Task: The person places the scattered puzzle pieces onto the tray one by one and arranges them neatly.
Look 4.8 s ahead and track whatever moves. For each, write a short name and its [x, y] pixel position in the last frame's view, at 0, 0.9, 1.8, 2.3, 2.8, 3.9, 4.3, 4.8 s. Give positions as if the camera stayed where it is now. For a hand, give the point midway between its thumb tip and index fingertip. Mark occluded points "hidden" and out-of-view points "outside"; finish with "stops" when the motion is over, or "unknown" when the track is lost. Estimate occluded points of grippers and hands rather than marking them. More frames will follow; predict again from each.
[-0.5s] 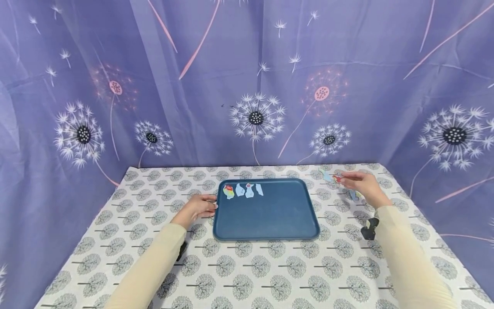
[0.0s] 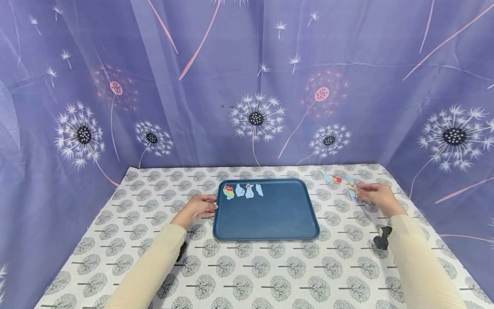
light blue puzzle piece with yellow corner: [353, 196] [353, 193] [335, 184] [317, 177] [297, 179] [270, 185] stops
right hand: [358, 189] [356, 193] [341, 181] [324, 176] [303, 177] [274, 184] stops

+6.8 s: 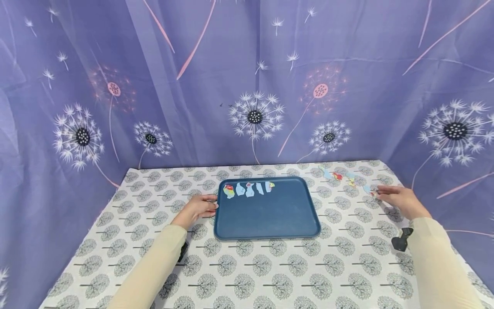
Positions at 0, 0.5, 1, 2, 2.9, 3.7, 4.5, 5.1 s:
long blue puzzle piece with pink figure: [370, 191] [371, 193] [370, 191] [336, 180] [293, 178] [283, 187] stops
right hand: [379, 191] [375, 196] [374, 192] [340, 180] [298, 178] [287, 187] [300, 175] [346, 170]

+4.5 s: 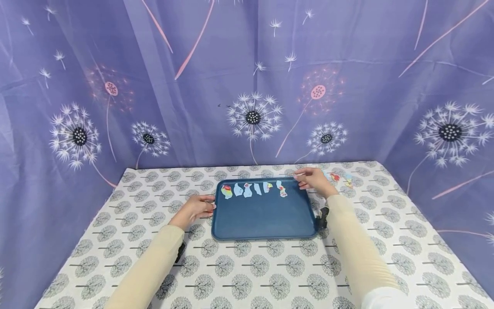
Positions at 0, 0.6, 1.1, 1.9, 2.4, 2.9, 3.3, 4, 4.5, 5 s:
blue puzzle piece with yellow end: [348, 179] [348, 179] [348, 179] [349, 178] [342, 180] [325, 178] [312, 177] [275, 180] [247, 188] [229, 202]
right hand: [298, 175] [343, 170] [353, 179] [353, 179] [348, 177] [332, 176] [319, 176] [281, 179] [254, 185] [235, 199]

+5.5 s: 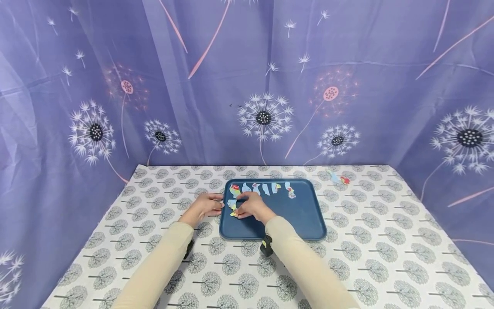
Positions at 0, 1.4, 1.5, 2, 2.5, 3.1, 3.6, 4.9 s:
red patterned puzzle piece: [345, 180] [345, 180] [345, 180] [345, 180] [345, 180] [345, 179] [345, 180] [323, 173]
right hand: [238, 205] [279, 176] [287, 174] [328, 166] [348, 171] [350, 180] [349, 181] [328, 171]

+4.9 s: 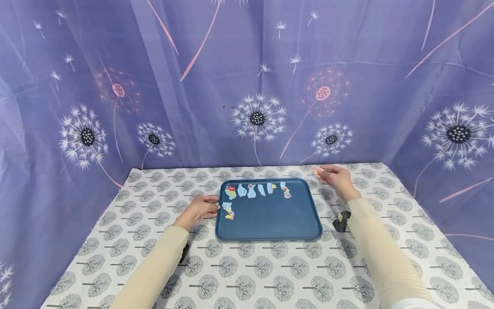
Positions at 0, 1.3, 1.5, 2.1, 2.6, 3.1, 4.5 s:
red patterned puzzle piece: [317, 173] [250, 190] [244, 197] [240, 205] stops
right hand: [323, 170] [254, 188] [247, 194] [245, 204] [242, 205] [248, 195] [333, 168]

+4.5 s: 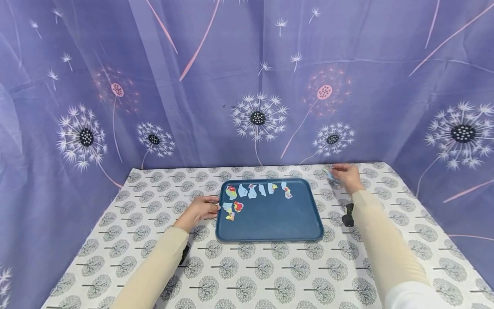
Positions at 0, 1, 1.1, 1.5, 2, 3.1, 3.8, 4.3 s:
curved light blue puzzle piece: [330, 177] [328, 174] [329, 174] [330, 174] [323, 173] [279, 185] [250, 206] [247, 207]
right hand: [334, 168] [332, 177] [333, 177] [335, 177] [329, 172] [285, 184] [256, 204] [252, 207]

